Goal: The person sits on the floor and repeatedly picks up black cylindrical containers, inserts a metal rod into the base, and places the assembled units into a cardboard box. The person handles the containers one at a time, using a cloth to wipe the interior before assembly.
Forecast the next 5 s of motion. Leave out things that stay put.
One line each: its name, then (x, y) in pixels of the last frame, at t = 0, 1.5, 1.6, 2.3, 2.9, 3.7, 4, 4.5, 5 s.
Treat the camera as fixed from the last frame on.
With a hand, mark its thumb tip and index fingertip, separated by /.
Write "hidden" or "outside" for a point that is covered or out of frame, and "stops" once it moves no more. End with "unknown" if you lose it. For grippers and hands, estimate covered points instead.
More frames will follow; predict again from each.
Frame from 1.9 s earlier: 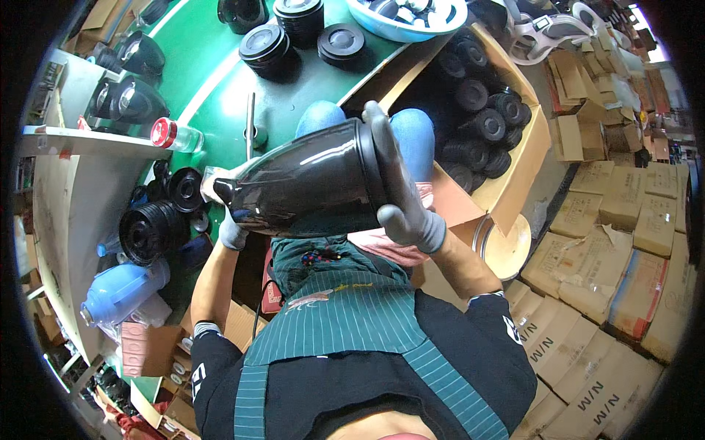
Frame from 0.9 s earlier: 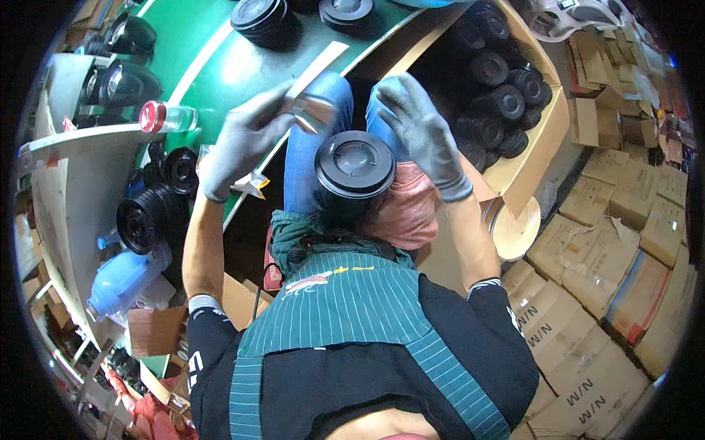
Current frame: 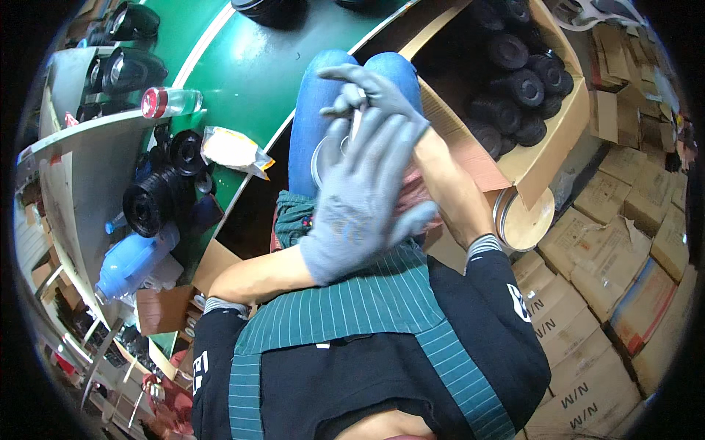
black thermos jug: (339, 205) (339, 205) (339, 205) (343, 123) (319, 121) outside outside outside outside
black thermos jug: (134, 23) (134, 23) (134, 23) (134, 23) (134, 23) (134, 23) (134, 23) (142, 14) (163, 20)
metal T-handle socket wrench: (355, 126) (279, 77) (270, 78) (254, 85) stops
round black base cap: (331, 163) (356, 175) (356, 175) (338, 154) (313, 82) hidden hidden hidden hidden
left hand: (429, 205)/(410, 126) (241, 70)/(272, 79) (241, 85)/(263, 90) (254, 143)/(240, 120) (304, 178)/(277, 159) (180, 5)/outside outside (146, 12)/(139, 2) (125, 68)/(123, 47)
right hand: (350, 68)/(320, 74) (401, 174)/(413, 118) (398, 174)/(414, 119) (348, 208)/(361, 142) (317, 178)/(379, 46) (325, 70)/(278, 88) (330, 72)/(282, 94) (320, 75)/(273, 99) (249, 60)/outside

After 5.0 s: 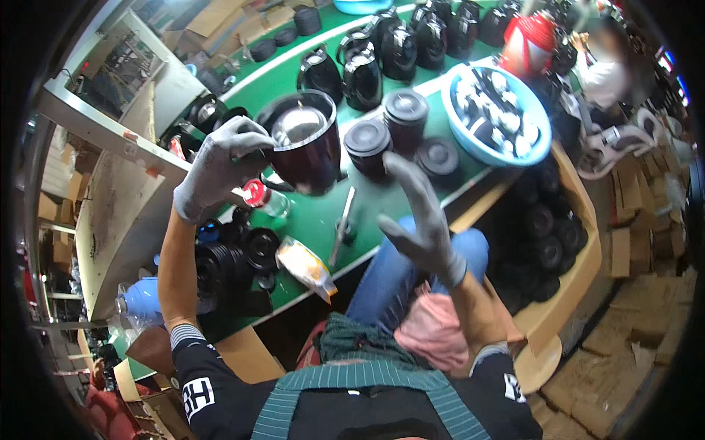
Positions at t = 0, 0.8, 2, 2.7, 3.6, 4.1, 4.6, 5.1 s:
black thermos jug: (305, 143) (387, 275) (354, 265) (369, 289) (390, 305) (394, 304) (369, 306) (380, 320)
round black base cap: (437, 155) (437, 155) (408, 254) (428, 286) (448, 288) (447, 278) (418, 296) (446, 315)
left hand: (262, 164)/(270, 145) (351, 284)/(349, 265) (341, 288)/(346, 265) (329, 286)/(333, 266) (346, 289)/(344, 265) (345, 288)/(347, 267) stops
right hand: (376, 226)/(384, 170) (428, 279)/(432, 263) (402, 308)/(401, 240) (434, 328)/(434, 254) (456, 289)/(431, 243) (452, 256)/(426, 241) (414, 331)/(413, 259) (445, 327)/(447, 260)

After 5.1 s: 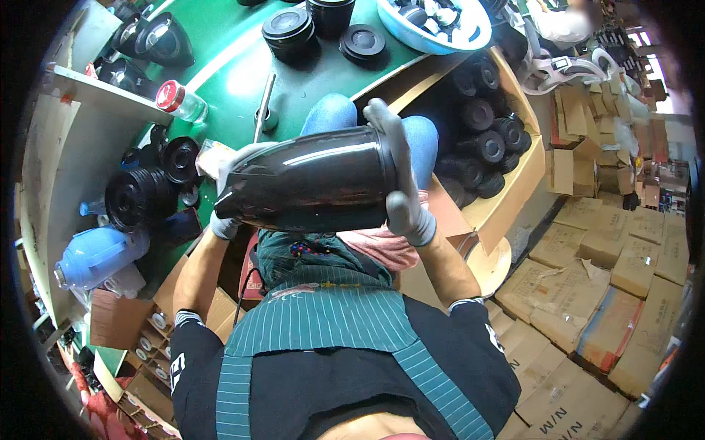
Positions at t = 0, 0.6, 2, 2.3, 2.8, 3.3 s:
black thermos jug: (308, 181) (321, 177) (331, 235) stops
metal T-handle socket wrench: (264, 115) (264, 115) (319, 110) (358, 164) (345, 184) (355, 184)
round black base cap: (389, 170) (386, 161) (359, 173) (359, 173) (342, 199) (343, 192)
left hand: (267, 175)/(269, 147) (273, 171)/(280, 139) (302, 129)/(307, 102) (340, 179)/(357, 143) (317, 119)/(337, 124) (445, 151)/(447, 171)
right hand: (390, 185)/(382, 109) (387, 143)/(367, 119) (430, 142)/(399, 116) (421, 127)/(399, 112) (388, 201)/(384, 211) (288, 253)/(301, 243)

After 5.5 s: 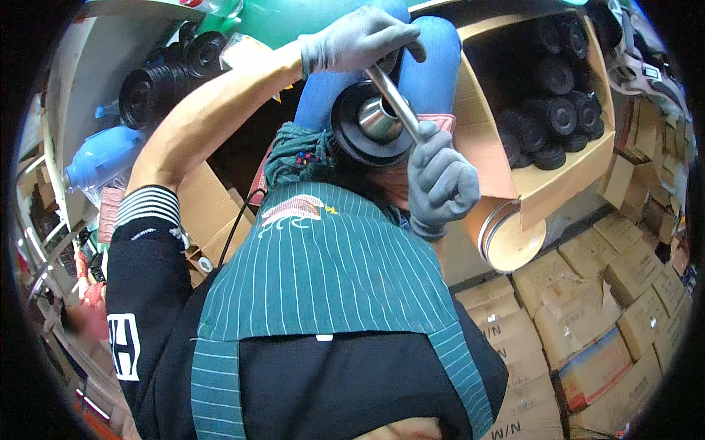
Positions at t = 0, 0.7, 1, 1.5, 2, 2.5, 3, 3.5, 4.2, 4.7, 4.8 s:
black thermos jug: (358, 156) (358, 156) (358, 156) (358, 156) (368, 149) (318, 14) outside outside stops
black thermos jug: outside outside outside outside outside outside outside outside outside (325, 22) (325, 14)
metal T-handle socket wrench: (388, 110) (389, 87) (384, 88) (350, 23) (299, 14) (295, 11) stops
round black base cap: (372, 124) (373, 107) (368, 103) (373, 96) (378, 106) hidden hidden hidden hidden hidden hidden
left hand: (411, 32)/(414, 56) (438, 40)/(428, 62) (458, 50)/(453, 58) (328, 6)/(336, 0) (296, 35)/(278, 9) (272, 62)/(241, 22) outside outside outside (262, 64)/(254, 22) (268, 55)/(261, 21)
right hand: (437, 164)/(424, 183) (389, 215)/(421, 204) (349, 209)/(364, 202) (404, 146)/(467, 86) (370, 168)/(416, 106) outside (383, 52)/(335, 57) (385, 50)/(337, 58) outside (378, 54)/(407, 7) (373, 48)/(407, 3)

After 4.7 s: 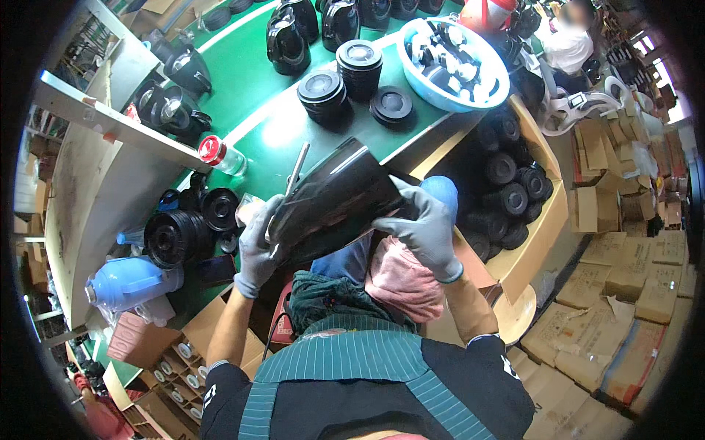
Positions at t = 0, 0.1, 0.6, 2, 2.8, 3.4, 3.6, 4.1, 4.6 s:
black thermos jug: (334, 203) (332, 195) (304, 186) (327, 225) (353, 237) (338, 288) (334, 288) (343, 229) (368, 218)
round black base cap: (391, 104) (391, 104) (391, 104) (376, 219) (405, 222) (394, 214) (391, 212) (383, 205) (427, 208)
left hand: (284, 232)/(274, 198) (287, 225)/(278, 196) (273, 203)/(267, 185) (319, 232)/(331, 217) (293, 238)/(309, 220) (347, 252)/(351, 239) (348, 246)/(353, 234) (341, 233)/(347, 218) (323, 213)/(320, 188)
right hand: (375, 225)/(385, 182) (371, 222)/(384, 178) (344, 205)/(352, 176) (371, 268)/(372, 193) (399, 188)/(364, 194) (358, 332)/(340, 280) (362, 326)/(338, 289) (439, 217)/(436, 182) (430, 216)/(423, 182)

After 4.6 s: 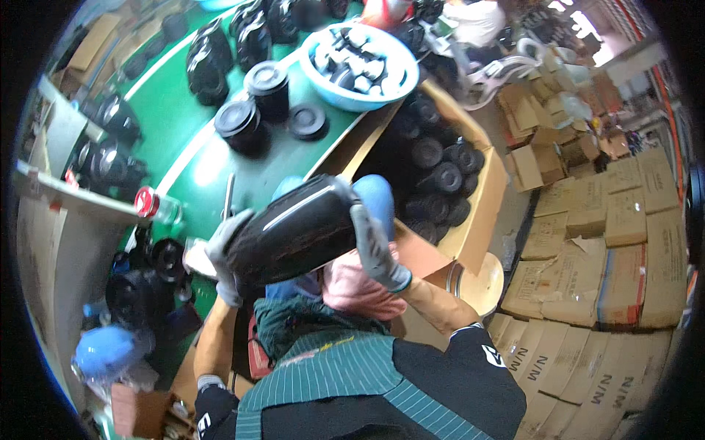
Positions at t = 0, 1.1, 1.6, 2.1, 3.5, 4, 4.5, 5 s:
black thermos jug: (295, 231) (287, 255) (289, 254) (293, 254) (325, 292) (325, 292) (325, 292) hidden
metal T-handle socket wrench: (228, 206) (228, 206) (228, 206) (228, 206) (312, 223) (330, 235) (316, 258) (326, 252)
round black base cap: (350, 207) (353, 231) (351, 231) (353, 227) (325, 251) (340, 265) (318, 275) (311, 262)
left hand: (257, 239)/(249, 216) (247, 255)/(245, 226) (252, 253)/(249, 228) (249, 252)/(248, 224) (293, 242)/(301, 215) (339, 259)/(324, 211) (317, 188)/(340, 211) (388, 198)/(394, 204)
right hand: (355, 213)/(341, 183) (364, 244)/(327, 209) (356, 211)/(335, 180) (357, 206)/(328, 189) (390, 197)/(352, 183) (343, 183)/(329, 192) (361, 310)/(372, 307) (295, 320)/(295, 316)

